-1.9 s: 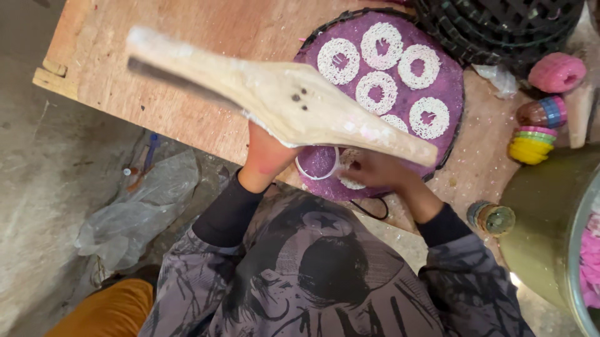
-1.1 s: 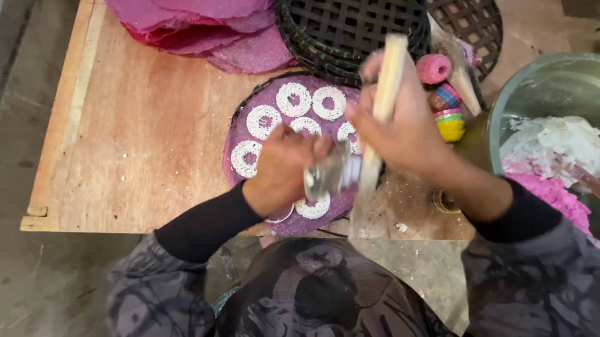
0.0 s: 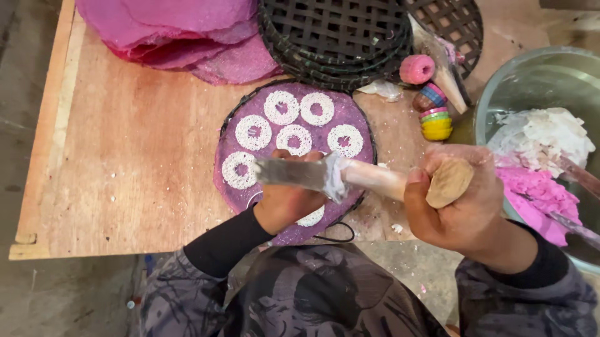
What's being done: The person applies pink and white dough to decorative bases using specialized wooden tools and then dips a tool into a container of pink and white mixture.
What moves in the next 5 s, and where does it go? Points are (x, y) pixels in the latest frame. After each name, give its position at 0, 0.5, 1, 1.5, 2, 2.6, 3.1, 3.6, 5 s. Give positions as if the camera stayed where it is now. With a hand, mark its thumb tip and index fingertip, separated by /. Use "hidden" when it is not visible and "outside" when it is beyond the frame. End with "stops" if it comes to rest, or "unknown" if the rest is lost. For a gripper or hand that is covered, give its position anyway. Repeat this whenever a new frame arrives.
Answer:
light wooden press plunger: (431, 183) (498, 133) (442, 145) (458, 160) (454, 128) (431, 115) (411, 104) (409, 104) (292, 47)
wooden press barrel with black nozzle: (323, 176) (360, 200) (410, 228) (408, 242) (409, 214) (400, 202) (391, 190) (383, 177) (339, 96)
reddish-brown wooden spatula: (579, 175) (579, 175) (579, 175) (579, 175) (581, 164) (583, 149) hidden hidden (497, 173)
left hand: (337, 187)/(324, 169) (389, 205)/(367, 135) (451, 224)/(456, 196) (449, 219)/(445, 194) (437, 188)/(442, 166) (419, 180)/(425, 153) (407, 163)/(407, 142) (402, 151)/(404, 130) (346, 90)/(339, 81)
right hand: (418, 171)/(436, 160) (541, 81)/(534, 74) (462, 131)/(441, 125) (476, 161)/(489, 115) (579, 127)/(584, 127) outside (542, 134)/(540, 134) (524, 155)/(527, 156) (481, 190)/(498, 178)

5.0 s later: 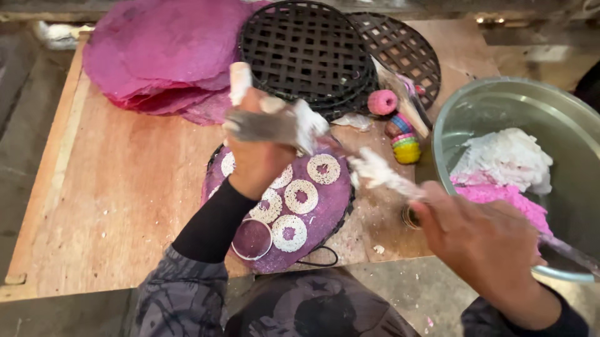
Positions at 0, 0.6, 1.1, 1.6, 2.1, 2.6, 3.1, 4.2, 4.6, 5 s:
light wooden press plunger: (244, 89) (246, 98) (332, 201) (368, 171) (309, 193) (291, 162) (290, 176) (282, 194) (259, 202) (286, 191)
wooden press barrel with black nozzle: (291, 128) (297, 129) (224, 151) (229, 168) (271, 223) (253, 194) (245, 215) (261, 215) (234, 218) (249, 210)
reddish-brown wooden spatula: (394, 183) (375, 189) (502, 173) stops
left hand: (297, 122)/(288, 115) (293, 106)/(281, 107) (292, 129)/(282, 115) (256, 168)/(245, 153) (293, 239)/(277, 217) (252, 229)/(223, 155) (122, 208)/(163, 153) (173, 189)/(192, 173) (141, 192)/(163, 180) (156, 185)/(189, 160)
right hand: (422, 204)/(434, 191) (392, 227)/(392, 221) (429, 170)/(436, 155) (391, 169)/(347, 156) (304, 233)/(300, 179) (337, 192)/(317, 210) (321, 173)/(316, 195) (321, 191)/(331, 200) (296, 206)/(316, 209) (312, 193)/(330, 209)

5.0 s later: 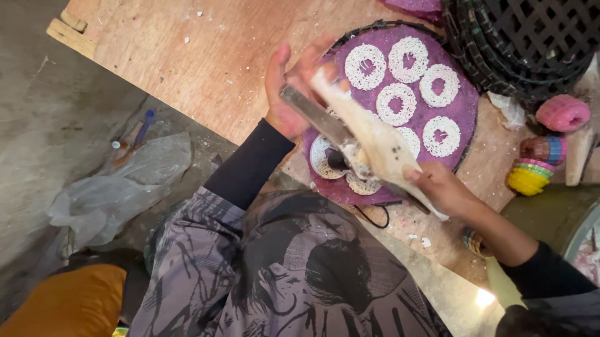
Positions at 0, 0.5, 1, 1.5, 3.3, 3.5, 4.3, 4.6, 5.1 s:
light wooden press plunger: (380, 145) (397, 134) (317, 63) (257, 22) (245, 8) (232, 8) (253, 1) stops
wooden press barrel with black nozzle: (342, 145) (357, 127) (312, 104) (279, 71) (209, 30) (202, 31) (221, 29) stops
wooden plunger with white shaft: (581, 136) (581, 136) (581, 136) (581, 136) (581, 136) (581, 136) outside outside (529, 120)
wooden press barrel with red nozzle: hidden hidden hidden hidden hidden hidden outside (574, 137) (478, 123)
white plastic ring mold: (328, 156) (328, 156) (332, 158) (484, 189) (466, 215) stops
left hand: (280, 50)/(331, 45) (378, 166)/(381, 127) (328, 113)/(323, 82) (283, 85)/(288, 67) (223, 59)/(213, 52) (209, 56)/(203, 49) (272, 91)/(269, 98) (298, 124)/(292, 128) (468, 78)/(460, 16)
right hand: (408, 171)/(406, 194) (407, 186)/(403, 179) (332, 184)/(338, 127) (467, 193)/(530, 176) unknown

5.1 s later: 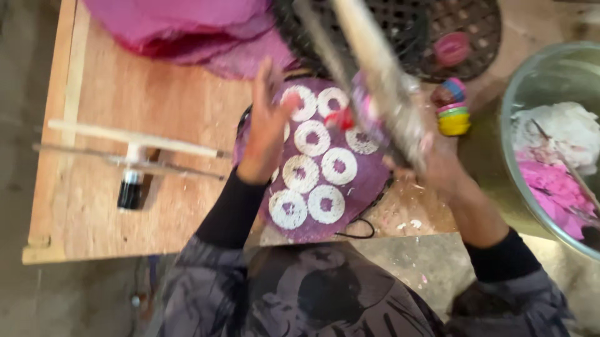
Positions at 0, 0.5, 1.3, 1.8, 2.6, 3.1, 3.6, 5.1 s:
wooden plunger with white shaft: (384, 80) (308, 167) (294, 168) (304, 168) (308, 159) (294, 194) (374, 160) (333, 190)
wooden press barrel with red nozzle: (356, 103) (292, 184) (272, 180) (272, 173) (276, 162) (267, 162) (317, 172) (217, 167)
left hand: (293, 92)/(271, 58) (188, 121)/(226, 140) (172, 139)/(216, 148) (276, 190)/(284, 188) (265, 197)/(274, 185) (320, 194)/(313, 160) (313, 201)/(305, 192) (265, 181)/(254, 166)
right hand: (429, 135)/(401, 136) (347, 173)/(352, 195) (342, 177)/(356, 191) (345, 184)/(352, 199) (347, 177)/(343, 190) (357, 127)/(343, 107) (356, 162)/(362, 142) (452, 170)/(461, 136)

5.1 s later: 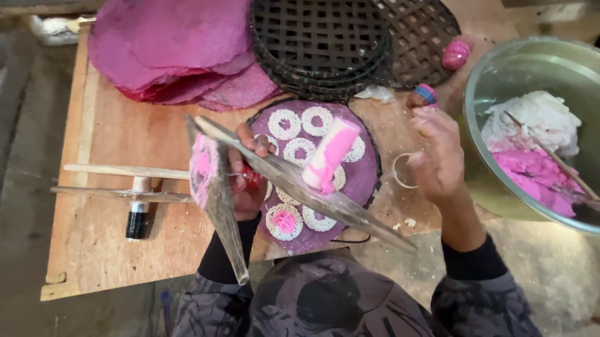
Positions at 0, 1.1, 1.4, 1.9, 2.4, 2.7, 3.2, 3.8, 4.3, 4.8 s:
wooden plunger with white shaft: (314, 187) (325, 154) (314, 109) (331, 110) (333, 105) (408, 71) (432, 71) (418, 62) (441, 48) (439, 51)
wooden press barrel with red nozzle: (208, 178) (218, 164) (319, 182) (339, 171) (350, 170) (418, 151) (446, 145) (438, 126) (462, 96) (456, 96)
reddish-brown wooden spatula: (548, 154) (548, 154) (548, 154) (548, 154) (548, 154) (537, 164) (519, 120) (556, 125) stops
long dark dough spatula: (579, 198) (579, 198) (579, 198) (579, 198) (579, 198) (579, 198) (579, 198) (579, 198) outside (521, 171)
small lump of pink dough: hidden (456, 150) (500, 149) (365, 166) hidden hidden hidden hidden hidden hidden
left hand: (250, 185)/(241, 174) (257, 153)/(255, 148) (322, 150)/(298, 136) (358, 133)/(337, 127) (351, 138)/(329, 116) (403, 126)/(400, 107) (431, 121)/(423, 99) (419, 112)/(417, 84) (464, 72)/(452, 62) (455, 76)/(445, 63)
right hand: (414, 154)/(417, 124) (489, 149)/(458, 151) (516, 156)/(509, 140) (377, 174)/(376, 162) (484, 156)/(479, 140) (555, 174)/(565, 167) (586, 126)/(581, 123) (570, 157)/(594, 151) outside (524, 196)/(528, 191)

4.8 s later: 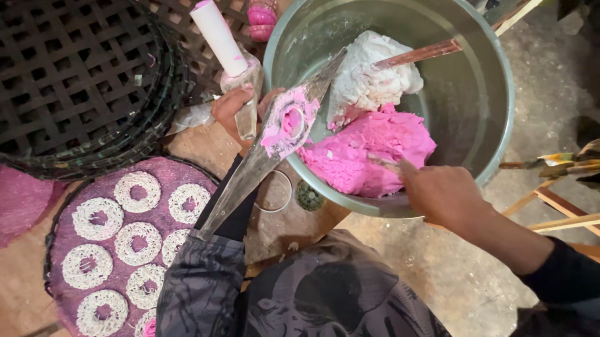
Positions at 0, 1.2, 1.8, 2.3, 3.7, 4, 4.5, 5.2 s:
wooden plunger with white shaft: (239, 75) (247, 83) (257, 71) (234, 102) outside outside (68, 273) outside
wooden press barrel with red nozzle: (288, 122) (308, 149) (323, 120) (146, 191) outside outside outside outside
long dark dough spatula: (392, 167) (380, 181) (392, 165) (466, 183) hidden hidden hidden hidden
left hand: (278, 92)/(252, 92) (304, 115)/(298, 106) (323, 95)/(265, 94) (229, 184)/(192, 163) outside outside outside outside
right hand: (405, 184)/(408, 173) (420, 203)/(402, 171) (398, 187)/(408, 166) (497, 190)/(494, 185) outside outside (127, 276)/(149, 263) (80, 292)/(110, 273)

